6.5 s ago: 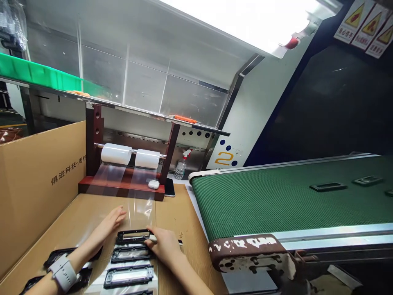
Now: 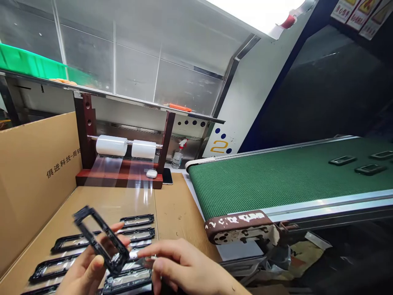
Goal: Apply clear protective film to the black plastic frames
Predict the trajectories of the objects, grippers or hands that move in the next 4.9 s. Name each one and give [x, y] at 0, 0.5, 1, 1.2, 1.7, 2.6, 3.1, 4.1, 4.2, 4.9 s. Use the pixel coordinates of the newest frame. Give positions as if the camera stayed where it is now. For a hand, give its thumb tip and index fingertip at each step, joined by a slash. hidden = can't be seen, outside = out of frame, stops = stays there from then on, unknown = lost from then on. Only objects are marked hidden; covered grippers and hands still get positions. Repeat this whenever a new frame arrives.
black plastic frame: [101, 239] [116, 246] [117, 245] [117, 245] [119, 244] [120, 240] [135, 240] [132, 243] [130, 248] [100, 222]
white-handled craft knife: [149, 261] [182, 223] [183, 225] [183, 229] [148, 265] [173, 235] [169, 245] [175, 248] [179, 241] [129, 222]
left hand: [98, 249]/[117, 227] [110, 249]/[133, 232] [112, 247]/[133, 231] [111, 248]/[132, 231] [117, 252]/[128, 234] [120, 246]/[129, 231] [125, 251]/[134, 226] [114, 259]/[117, 234] [108, 262]/[113, 234] [68, 195]/[75, 198]
right hand: [147, 268]/[132, 258] [143, 267]/[133, 261] [144, 266]/[136, 261] [144, 269]/[133, 264] [124, 293]/[136, 254] [157, 232]/[155, 235] [154, 253]/[156, 228] [155, 258]/[157, 233] [156, 255]/[156, 232] [115, 232]/[117, 218]

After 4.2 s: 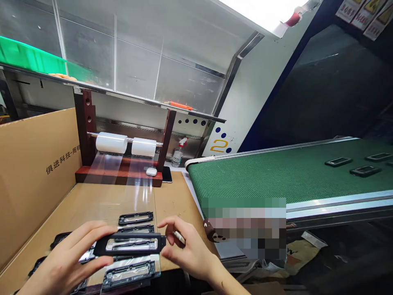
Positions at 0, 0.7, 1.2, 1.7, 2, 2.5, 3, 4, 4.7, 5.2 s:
black plastic frame: [130, 244] [100, 218] [90, 217] [88, 219] stops
white-handled craft knife: [179, 238] [128, 219] [112, 215] [108, 216] [121, 207] [176, 226] [141, 252] hidden [172, 248] [164, 243]
left hand: [108, 257]/[113, 230] [68, 192]/[75, 195] [73, 192]/[85, 199] [62, 200]/[72, 197] [88, 234]/[93, 216] [88, 231]/[91, 215] [108, 273]/[121, 239] [106, 280]/[120, 245] [103, 272]/[118, 242] [115, 247]/[123, 225]
right hand: [157, 251]/[156, 229] [115, 229]/[117, 215] [106, 221]/[107, 210] [104, 223]/[105, 212] [114, 209]/[116, 204] [171, 225]/[164, 223] [140, 256]/[138, 252] [134, 263]/[131, 259] [179, 249]/[173, 248] [131, 242]/[125, 237]

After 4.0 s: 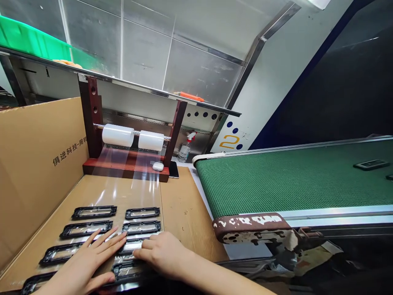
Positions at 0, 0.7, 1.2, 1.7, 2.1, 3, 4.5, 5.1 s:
white-handled craft knife: hidden [179, 246] [171, 240] [163, 235] [157, 231] hidden hidden hidden
left hand: [113, 273]/[127, 240] [110, 265]/[124, 236] [122, 241]/[129, 219] [121, 243]/[129, 221] [121, 242]/[129, 220] [124, 226]/[132, 208] [45, 250]/[60, 230] [37, 273]/[59, 240]
right hand: [141, 259]/[137, 255] [186, 248]/[180, 246] [137, 237]/[131, 232] [145, 236]/[140, 234] [161, 235]/[156, 233] [134, 219]/[130, 217] [122, 242]/[114, 237] [56, 267]/[58, 262]

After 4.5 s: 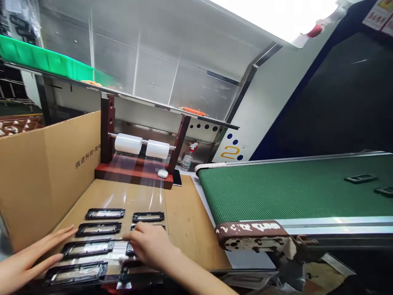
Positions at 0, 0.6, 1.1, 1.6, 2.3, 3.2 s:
left hand: [58, 248]/[73, 229] [53, 268]/[72, 239] [53, 267]/[72, 238] [62, 252]/[73, 227] [69, 245]/[81, 228] [78, 225]/[86, 212]
right hand: [132, 242]/[124, 237] [72, 262]/[74, 258] [105, 264]/[104, 254] [127, 255]/[125, 248] [85, 237]/[82, 235] [130, 224]/[125, 224]

